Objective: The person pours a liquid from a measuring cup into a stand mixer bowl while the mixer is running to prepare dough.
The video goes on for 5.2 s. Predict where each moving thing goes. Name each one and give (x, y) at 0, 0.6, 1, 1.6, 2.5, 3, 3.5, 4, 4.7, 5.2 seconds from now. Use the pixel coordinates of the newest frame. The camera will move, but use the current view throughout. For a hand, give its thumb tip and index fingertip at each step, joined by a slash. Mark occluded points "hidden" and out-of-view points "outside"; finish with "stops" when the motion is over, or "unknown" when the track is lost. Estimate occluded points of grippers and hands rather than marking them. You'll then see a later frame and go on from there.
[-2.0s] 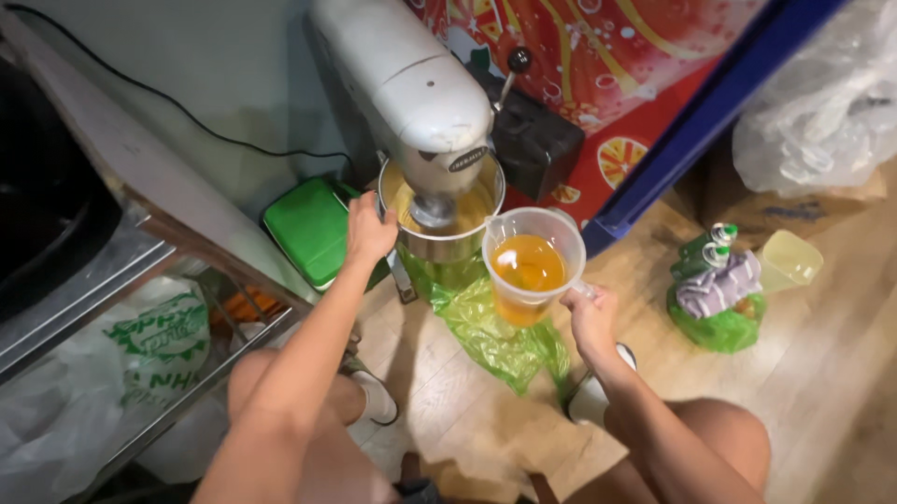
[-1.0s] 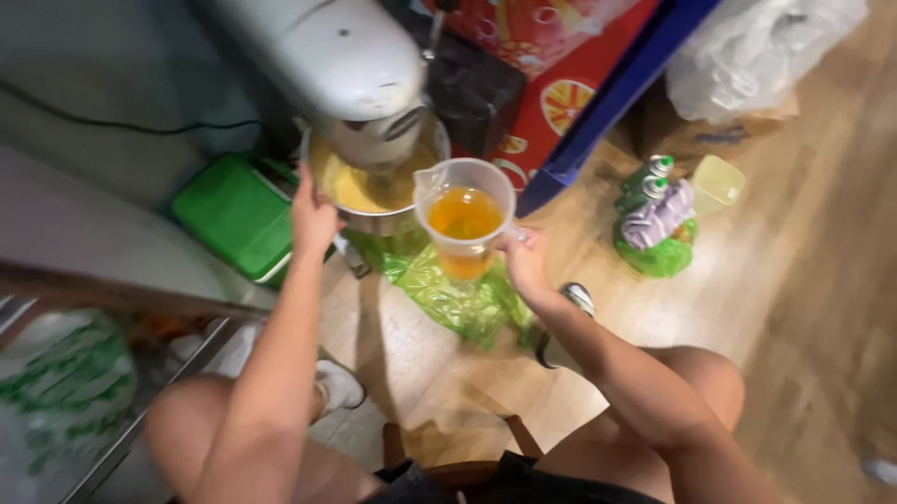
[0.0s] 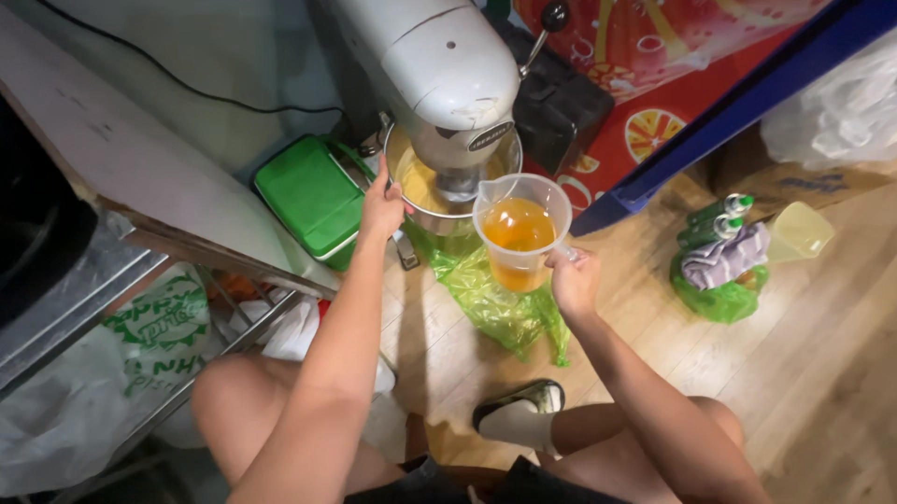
clear plastic measuring cup: (521, 231) (519, 233) (517, 233) (520, 235) (546, 257) (542, 244) (543, 241) (540, 238) (545, 239) (547, 237)
right hand: (547, 264)/(550, 268) (548, 266)/(551, 268) (546, 266)/(548, 266) (548, 270)/(553, 273) (566, 299)/(572, 304) (566, 284)/(571, 290) (568, 282)/(575, 287) (569, 275)/(574, 281) (575, 272)/(579, 277) (577, 269)/(581, 275)

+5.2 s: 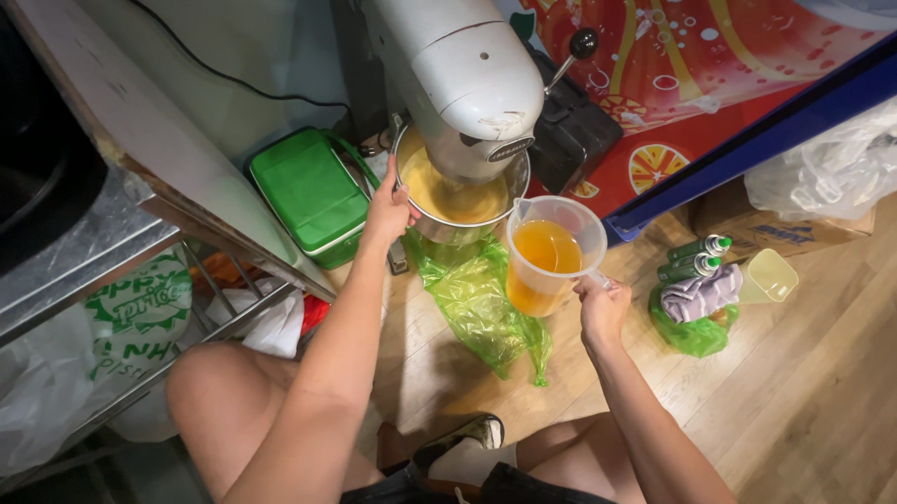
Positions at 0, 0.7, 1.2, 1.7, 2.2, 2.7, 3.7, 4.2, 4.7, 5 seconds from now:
right hand: (577, 288)/(580, 294) (575, 288)/(579, 294) (578, 287)/(579, 293) (579, 281)/(582, 288) (586, 265)/(583, 273) (587, 257)/(591, 264) (592, 250)/(599, 261) stops

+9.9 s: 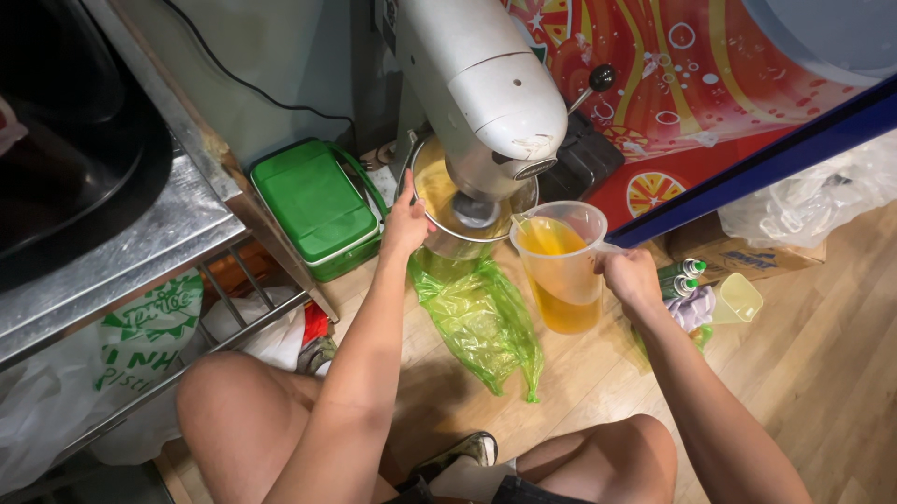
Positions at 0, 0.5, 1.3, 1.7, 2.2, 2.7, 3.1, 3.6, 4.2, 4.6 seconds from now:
clear plastic measuring cup: (562, 265) (563, 267) (536, 281) (515, 308) (496, 292) (489, 297) (486, 288) stops
left hand: (421, 203)/(410, 173) (421, 202)/(411, 173) (418, 204)/(409, 175) (413, 203)/(403, 177) (408, 208)/(398, 179) (405, 208)/(394, 178) (404, 205)/(393, 175) (410, 205)/(400, 192) (434, 252)/(422, 209) (426, 260)/(422, 208)
right hand: (597, 267)/(604, 277) (596, 269)/(604, 280) (558, 313)/(552, 319) (523, 340)/(522, 346) (496, 320)/(494, 322) (491, 322)/(498, 320) (493, 337)/(509, 325) (515, 353)/(512, 348) (500, 363)/(497, 364) (512, 354)/(509, 357)

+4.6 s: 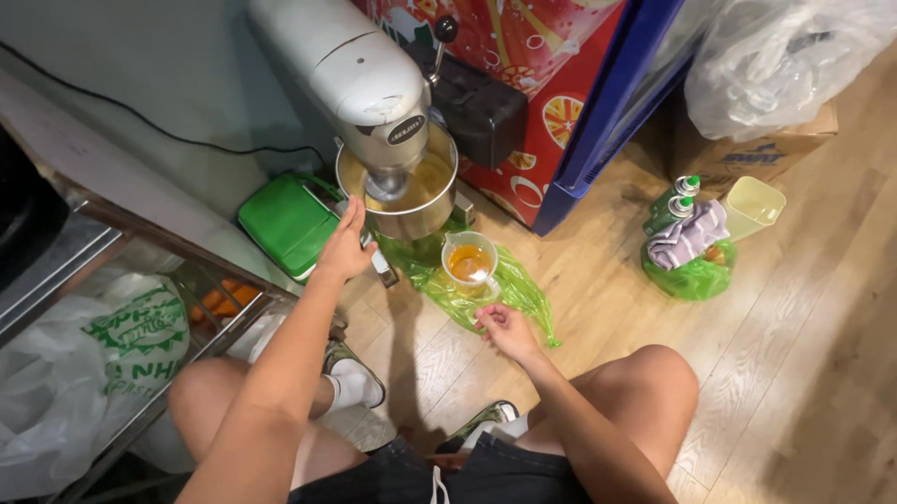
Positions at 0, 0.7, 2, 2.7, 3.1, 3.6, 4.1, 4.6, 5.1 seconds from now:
left hand: (376, 246)/(361, 202) (373, 246)/(361, 202) (369, 203)/(334, 174) (382, 215)/(332, 173) stops
right hand: (475, 311)/(477, 316) (489, 271)/(491, 276) (438, 223)/(447, 216) (433, 227)/(463, 197) stops

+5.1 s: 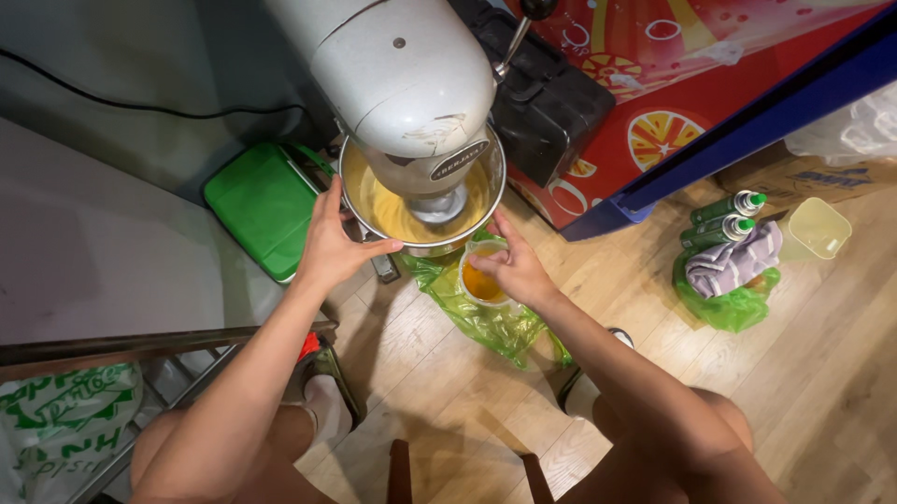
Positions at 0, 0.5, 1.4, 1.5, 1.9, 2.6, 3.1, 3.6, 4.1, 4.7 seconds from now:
right hand: (470, 261)/(500, 210) (473, 261)/(500, 215) (474, 259)/(499, 219) (474, 259)/(499, 219) (474, 260)/(496, 221) (474, 260)/(496, 220) (473, 263)/(491, 230) (473, 260)/(489, 228) (478, 251)/(478, 244) (476, 249)/(487, 223)

